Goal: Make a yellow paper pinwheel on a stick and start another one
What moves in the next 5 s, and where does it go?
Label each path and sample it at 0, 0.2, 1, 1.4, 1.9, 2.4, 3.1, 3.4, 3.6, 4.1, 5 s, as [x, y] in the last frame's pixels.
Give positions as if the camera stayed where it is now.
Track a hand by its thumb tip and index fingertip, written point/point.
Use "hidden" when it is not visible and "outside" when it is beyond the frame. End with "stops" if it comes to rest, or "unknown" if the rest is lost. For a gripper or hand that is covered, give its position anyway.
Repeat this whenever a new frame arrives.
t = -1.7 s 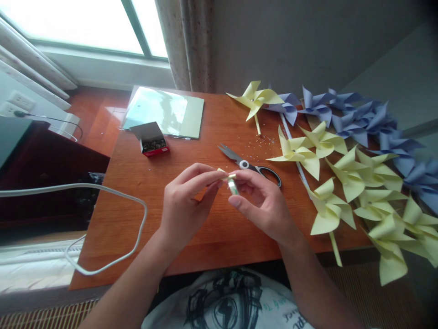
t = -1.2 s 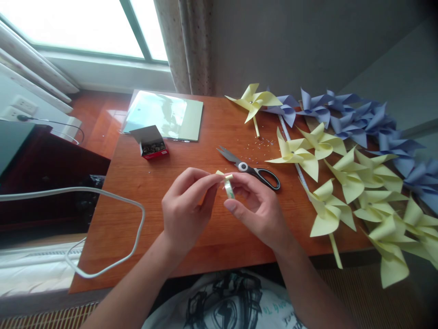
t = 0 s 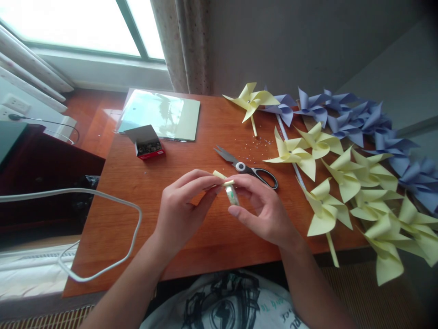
small roll of clear tape: [232, 195] [230, 195] [231, 191] [229, 191] [227, 191] [221, 193] [224, 189] [223, 190] [223, 190] [226, 190] [229, 180]
thin yellow paper stick: [219, 186] [219, 186] [212, 188] [214, 185] [210, 183] [209, 184] [213, 182] [213, 182] [210, 181] [215, 182] [206, 199]
left hand: [220, 188]/[228, 186] [218, 188]/[225, 186] [222, 189]/[225, 186] [221, 189]/[223, 184] [215, 185]/[219, 183] [211, 184]/[216, 184] [217, 184]/[221, 180] [218, 184]/[220, 180] [214, 182]/[216, 177] [218, 184]/[218, 179] [218, 181]/[215, 178]
right hand: [229, 209]/[226, 183] [227, 209]/[225, 181] [231, 205]/[229, 178] [233, 204]/[235, 201] [229, 207]/[232, 203] [221, 209]/[224, 204] [226, 203]/[227, 197] [226, 203]/[228, 199] [226, 205]/[226, 200] [230, 203]/[228, 199] [236, 184]/[227, 180]

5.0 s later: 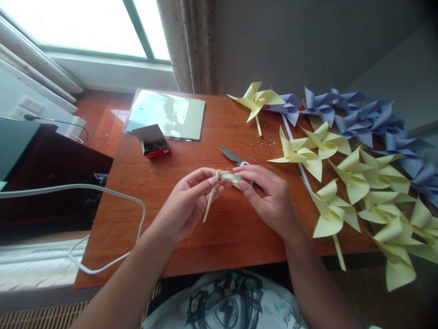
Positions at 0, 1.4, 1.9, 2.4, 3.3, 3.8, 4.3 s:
small roll of clear tape: [233, 179] [229, 177] [224, 171] [217, 166] [219, 167] [220, 167] [222, 168]
thin yellow paper stick: [211, 197] [208, 195] [206, 193] [203, 188] [203, 190] [204, 190] [209, 188]
black and white scissors: [244, 164] [249, 169] [257, 166] [238, 220] [233, 222] [234, 220] [234, 217]
left hand: [223, 179]/[220, 177] [220, 175]/[218, 175] [215, 172]/[211, 171] [209, 169]/[203, 167] [215, 173]/[208, 165] [218, 175]/[213, 164] [219, 176]/[208, 165]
right hand: [241, 183]/[232, 179] [263, 188]/[261, 176] [261, 195]/[264, 185] [261, 252]/[234, 244] [247, 247]/[231, 247] [246, 244]/[232, 246] [247, 240]/[231, 245]

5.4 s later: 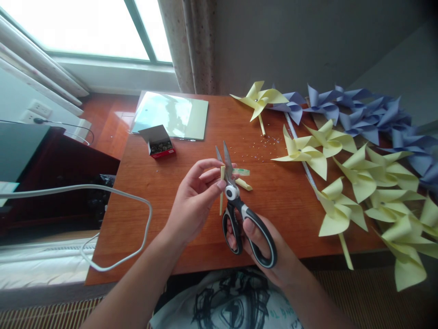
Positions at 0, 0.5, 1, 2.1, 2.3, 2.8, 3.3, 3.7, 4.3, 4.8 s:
small roll of clear tape: [240, 172] [239, 171] [229, 166] [238, 173] [239, 174] [243, 179] [242, 178] [233, 169] [191, 155] [197, 158]
thin yellow paper stick: [222, 191] [220, 189] [213, 185] [220, 191] [222, 192] [222, 193] [224, 192] [225, 196] stops
black and white scissors: [233, 197] [233, 201] [265, 178] [247, 153] stops
left hand: [230, 183]/[223, 168] [227, 180]/[220, 165] [222, 174]/[210, 160] [234, 182]/[225, 168] [234, 183]/[227, 170] [229, 182]/[225, 169] [233, 185]/[227, 178] [238, 195]/[233, 185] [237, 199]/[231, 191] [238, 199]/[231, 189]
right hand: [243, 217]/[231, 230] [246, 223]/[232, 232] [262, 207]/[266, 193] [236, 177]/[229, 172] [240, 174]/[232, 170] [243, 174]/[238, 170] [244, 174]/[239, 169] [231, 170]/[229, 164] [202, 156]/[192, 154] [206, 153]/[203, 157]

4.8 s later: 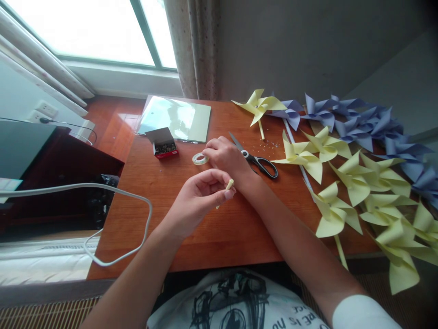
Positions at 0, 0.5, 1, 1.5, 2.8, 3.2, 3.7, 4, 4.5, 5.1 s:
small roll of clear tape: [200, 159] [209, 156] stops
thin yellow paper stick: [224, 195] [222, 192] [211, 181] [208, 180] [251, 183] [235, 177] [234, 178] [244, 169] [245, 173] [197, 166]
short loosely rolled yellow paper: [233, 176] [233, 176] [231, 178] hidden [191, 157] stops
left hand: [237, 197]/[232, 188] [233, 188]/[228, 181] [224, 176]/[215, 167] [212, 175]/[205, 167] [167, 175]/[229, 159] [178, 178]/[233, 160] [192, 181]/[236, 165] [223, 190]/[233, 171] [229, 189]/[229, 189] [187, 177]/[184, 179]
right hand: [208, 155]/[205, 158] [226, 151]/[218, 151] [235, 184]/[234, 181] [191, 160]/[188, 160] [247, 187]/[246, 188] [222, 195]/[235, 186] [220, 190]/[236, 184] [233, 176]/[242, 170] [233, 177]/[237, 173] [238, 181]/[238, 177]

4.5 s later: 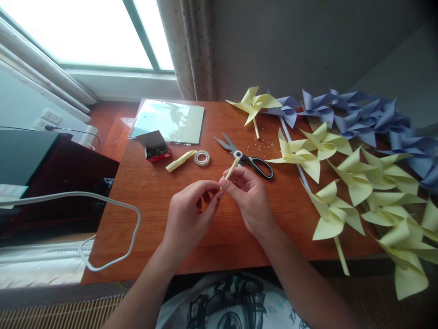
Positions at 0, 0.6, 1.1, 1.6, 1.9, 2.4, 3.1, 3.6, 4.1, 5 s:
thin yellow paper stick: [228, 177] [183, 169] [181, 174] stops
left hand: [219, 193]/[219, 192] [179, 180]/[176, 183] [183, 169]/[182, 170] [202, 141]/[195, 134] [199, 139]/[194, 135] [195, 137]/[191, 140] [172, 127]/[172, 128] [196, 146]/[195, 138] [201, 141]/[199, 135] [188, 130]/[185, 131]
right hand: [220, 180]/[226, 176] [228, 184]/[229, 180] [226, 187]/[226, 183] [228, 187]/[225, 186] [227, 188]/[225, 186] [227, 188]/[225, 187] [226, 190]/[225, 188] stops

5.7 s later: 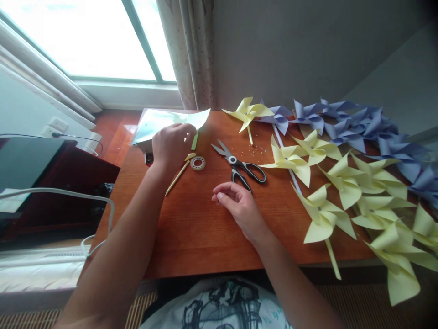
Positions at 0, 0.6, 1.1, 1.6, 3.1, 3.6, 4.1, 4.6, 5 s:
black and white scissors: [235, 162] [235, 162] [235, 162] [235, 162] [235, 162] [235, 162] [235, 163] [223, 171] [200, 177]
square pale yellow paper sheet: [179, 122] [244, 215] [229, 231] [225, 228] [221, 228] [224, 241] [223, 235] [233, 264] [245, 245]
left hand: [194, 132]/[194, 135] [205, 241]/[220, 244] [198, 253]/[206, 254] [199, 249]/[205, 247] [240, 276]/[240, 243] [217, 265]/[234, 250] [215, 274]/[224, 270] [226, 292]/[228, 293] [224, 274]/[234, 271]
right hand: [215, 195]/[214, 194] [267, 214]/[266, 211] [257, 249]/[250, 238] [251, 254]/[245, 245] [249, 219]/[243, 211] [256, 224]/[244, 216] [248, 190]/[248, 179] [221, 201]/[218, 198] [180, 218]/[176, 209]

